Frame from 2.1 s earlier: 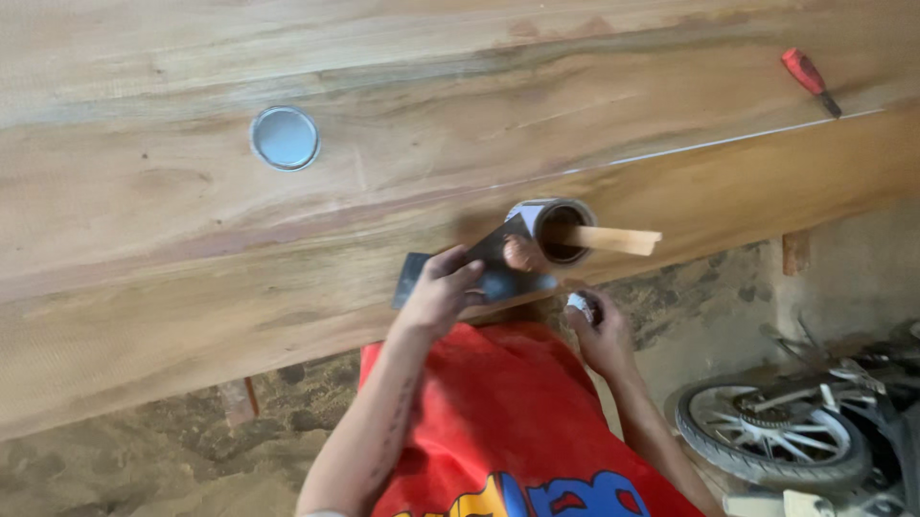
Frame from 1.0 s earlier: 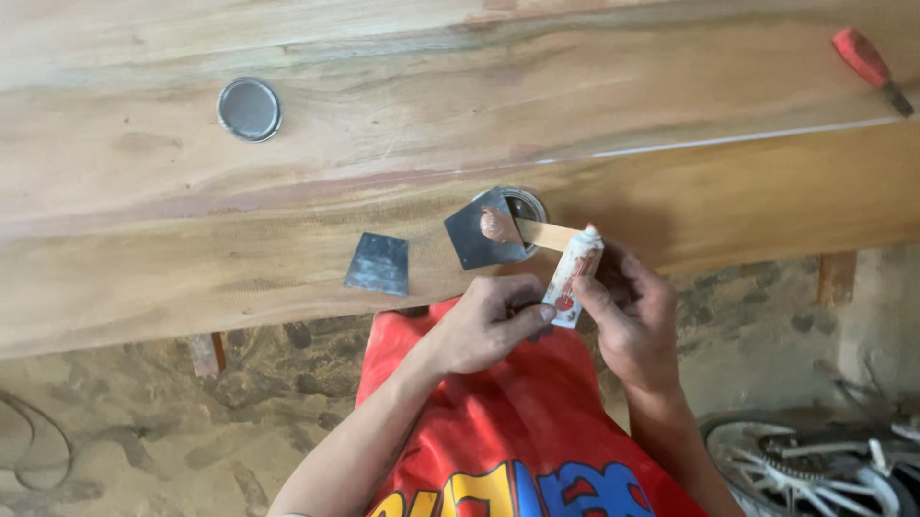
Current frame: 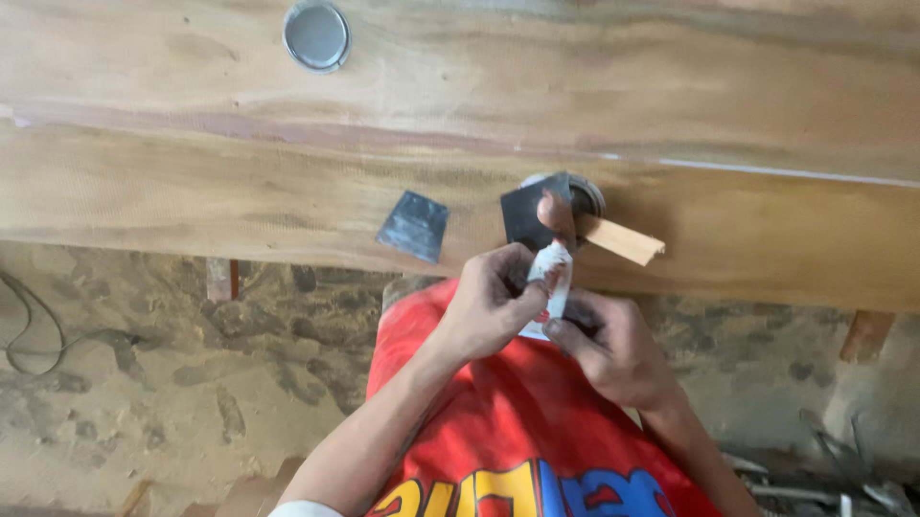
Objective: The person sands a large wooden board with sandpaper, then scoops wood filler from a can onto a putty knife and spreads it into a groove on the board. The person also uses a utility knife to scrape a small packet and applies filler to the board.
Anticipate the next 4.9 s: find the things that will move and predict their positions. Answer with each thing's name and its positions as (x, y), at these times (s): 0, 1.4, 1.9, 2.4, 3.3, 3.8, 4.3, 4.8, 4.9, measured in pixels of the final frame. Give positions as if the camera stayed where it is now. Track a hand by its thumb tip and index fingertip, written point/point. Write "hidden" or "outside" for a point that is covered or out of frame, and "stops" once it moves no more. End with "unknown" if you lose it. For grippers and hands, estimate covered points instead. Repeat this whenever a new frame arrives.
small white hardener tube: (546, 289) (598, 279) (600, 276) (603, 278) (602, 276) (595, 264) (608, 268) stops
left hand: (548, 284)/(544, 286) (595, 301)/(610, 302) (598, 297)/(610, 300) (601, 297)/(618, 300) (594, 285)/(598, 284) (588, 277)/(591, 274) (598, 273)/(601, 270) (587, 269)/(585, 265) (592, 268)/(592, 272)
right hand: (554, 326)/(543, 311) (595, 265)/(604, 260) (604, 267)/(608, 265) (611, 269)/(612, 268) (612, 270)/(613, 267) (607, 255)/(610, 263) (626, 260)/(622, 275) (641, 284)/(640, 285) (639, 277)/(638, 279)

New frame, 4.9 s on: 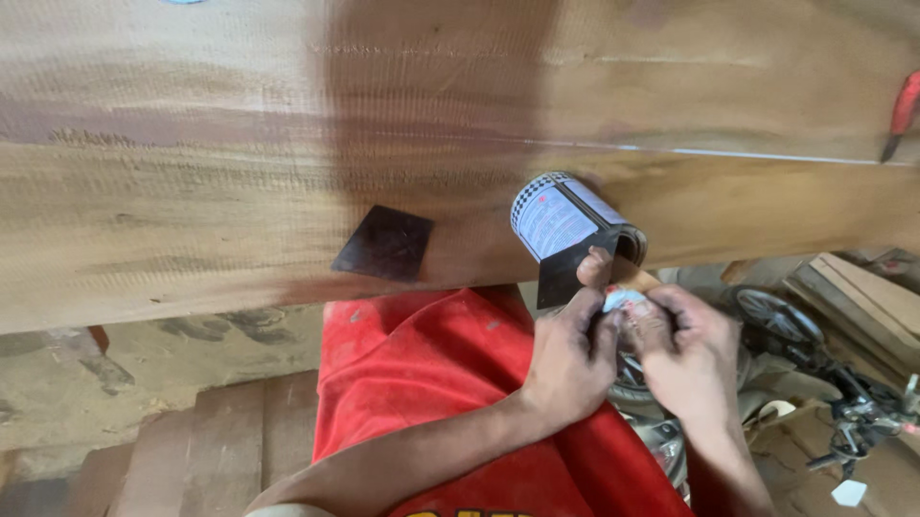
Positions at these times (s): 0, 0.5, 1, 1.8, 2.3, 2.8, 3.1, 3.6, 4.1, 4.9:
small white hardener tube: (622, 302) (654, 315) (623, 333) (618, 328) (596, 306) (609, 311) (614, 309) (633, 334) (646, 410) (661, 218)
red-handled chisel: (903, 112) (903, 112) (903, 112) (903, 112) (903, 112) (903, 112) (903, 112) (903, 112) (903, 112) (875, 110)
left hand: (615, 317)/(612, 318) (644, 362)/(641, 350) (604, 368)/(597, 354) (600, 354)/(605, 347) (598, 332)/(602, 322) (605, 334)/(606, 329) (606, 334)/(606, 329) (611, 352)/(607, 343) (638, 428)/(661, 397) (648, 236)/(666, 205)
right hand: (649, 309)/(644, 306) (673, 334)/(666, 317) (612, 357)/(611, 360) (616, 320)/(620, 324) (603, 293)/(606, 298) (618, 287)/(609, 282) (624, 288)/(617, 299) (650, 340)/(646, 312) (680, 421)/(697, 384) (824, 131)/(850, 123)

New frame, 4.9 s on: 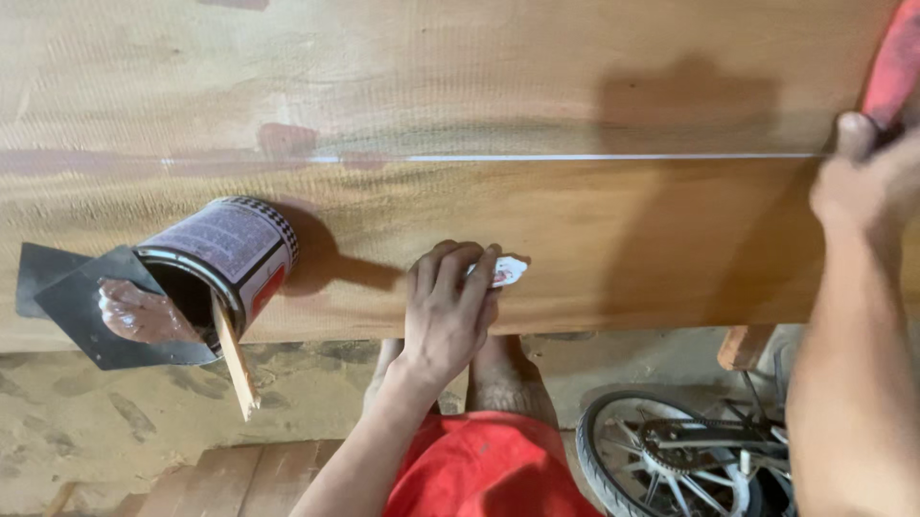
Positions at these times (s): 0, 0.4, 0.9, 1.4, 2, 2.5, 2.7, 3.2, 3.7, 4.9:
small white hardener tube: (500, 270) (502, 269) (514, 266) (499, 267) (501, 264) (508, 259) stops
red-handled chisel: (891, 79) (681, 286) (515, 302) (509, 289) (537, 269) (548, 276) (530, 279) (549, 274) (527, 279) (538, 276)
left hand: (493, 296)/(494, 251) (504, 286)/(501, 256) (511, 281)/(503, 260) (495, 282)/(486, 266) (504, 282)/(504, 262) (512, 277)/(507, 259) (509, 271)/(509, 258) (508, 268)/(511, 252) (504, 274)/(509, 255) (513, 281)/(514, 255)
right hand: (854, 132)/(900, 113) (690, 271)/(710, 255) (617, 281)/(603, 263) (608, 262)/(585, 247) (640, 239)/(610, 228) (661, 251)/(623, 239) (626, 253)/(606, 235) (655, 247)/(617, 236) (614, 239)/(596, 231) (665, 256)/(629, 241)

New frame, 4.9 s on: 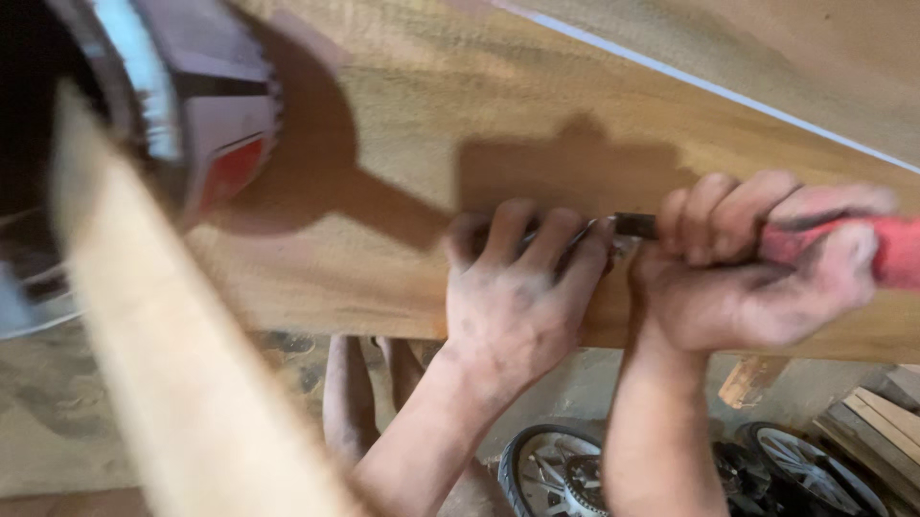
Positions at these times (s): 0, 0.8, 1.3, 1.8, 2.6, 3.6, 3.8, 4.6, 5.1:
plain metal scraper plate: hidden outside outside (113, 207) (233, 228) (305, 278) (339, 339) (641, 345) (624, 329)
small white hardener tube: (601, 234) (185, 353) outside outside (265, 361) (264, 362) (229, 408) (546, 233) (545, 251)
red-handled chisel: (783, 241) hidden hidden (818, 55) stops
left hand: (594, 271)/(603, 233) (194, 357)/(151, 361) outside outside (260, 360)/(265, 353) (264, 359)/(260, 355) (235, 408)/(230, 394) (538, 251)/(536, 216) (512, 286)/(530, 245)
right hand: (883, 248)/(794, 228) (99, 388)/(93, 313) outside (89, 304)/(101, 254) (390, 278)/(401, 273) (326, 257)/(323, 239) (370, 324)/(356, 290) (637, 350)/(648, 326) (623, 311)/(642, 287)

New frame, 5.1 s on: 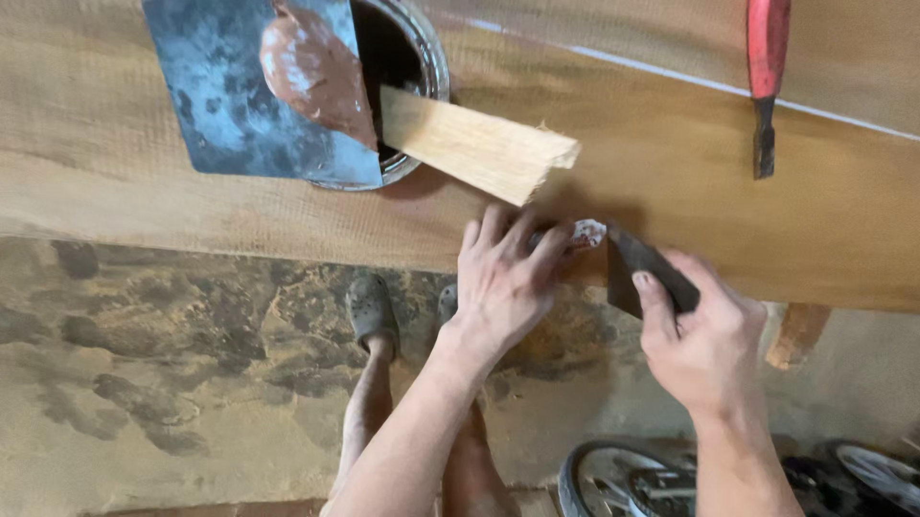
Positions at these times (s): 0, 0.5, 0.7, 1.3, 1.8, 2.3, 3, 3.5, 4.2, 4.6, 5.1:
plain metal scraper plate: (643, 274) (608, 273) (605, 272) (600, 251) (610, 242) (621, 270) (622, 266) (610, 252) (591, 253) (585, 267) (574, 258)
small white hardener tube: (581, 234) (574, 232) (571, 232) hidden hidden hidden (582, 262) (595, 262) (607, 266) (593, 269) (546, 255)
left hand: (558, 264)/(570, 229) (577, 251)/(574, 227) (581, 252)/(574, 226) (598, 253)/(584, 211) (572, 245)/(569, 201) (568, 257)/(575, 239) (590, 281)/(595, 267) (582, 281)/(595, 267) (563, 264)/(578, 254) (548, 273)/(562, 263) (526, 248)/(511, 232)
right hand: (644, 271)/(656, 252) (620, 274)/(623, 244) (622, 276)/(619, 239) (609, 245)/(600, 221) (620, 241)/(621, 213) (624, 273)/(623, 245) (630, 274)/(647, 259) (621, 269)/(630, 260) (602, 272)/(612, 263) (598, 288)/(601, 276) (581, 267)/(587, 252)

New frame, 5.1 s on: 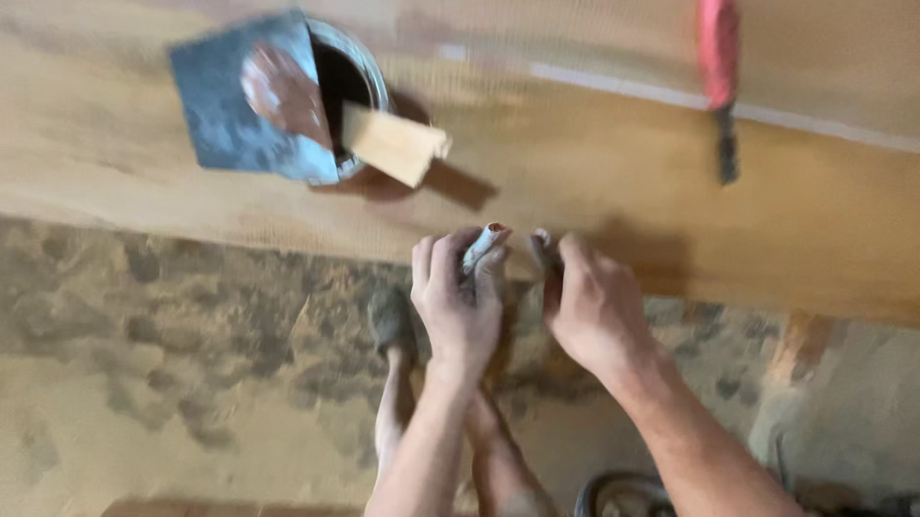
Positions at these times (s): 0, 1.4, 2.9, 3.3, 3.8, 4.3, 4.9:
metal scraper plate with filler blob: (256, 98) (256, 98) (167, 101) outside hidden outside (36, 224)
plain metal scraper plate: (546, 261) (241, 340) (10, 178) outside (11, 128) outside outside
left hand: (490, 249)/(474, 234) (260, 396)/(242, 332) outside outside outside outside outside
right hand: (554, 270)/(558, 256) (386, 386)/(396, 343) (193, 156)/(211, 58) (110, 110)/outside unknown

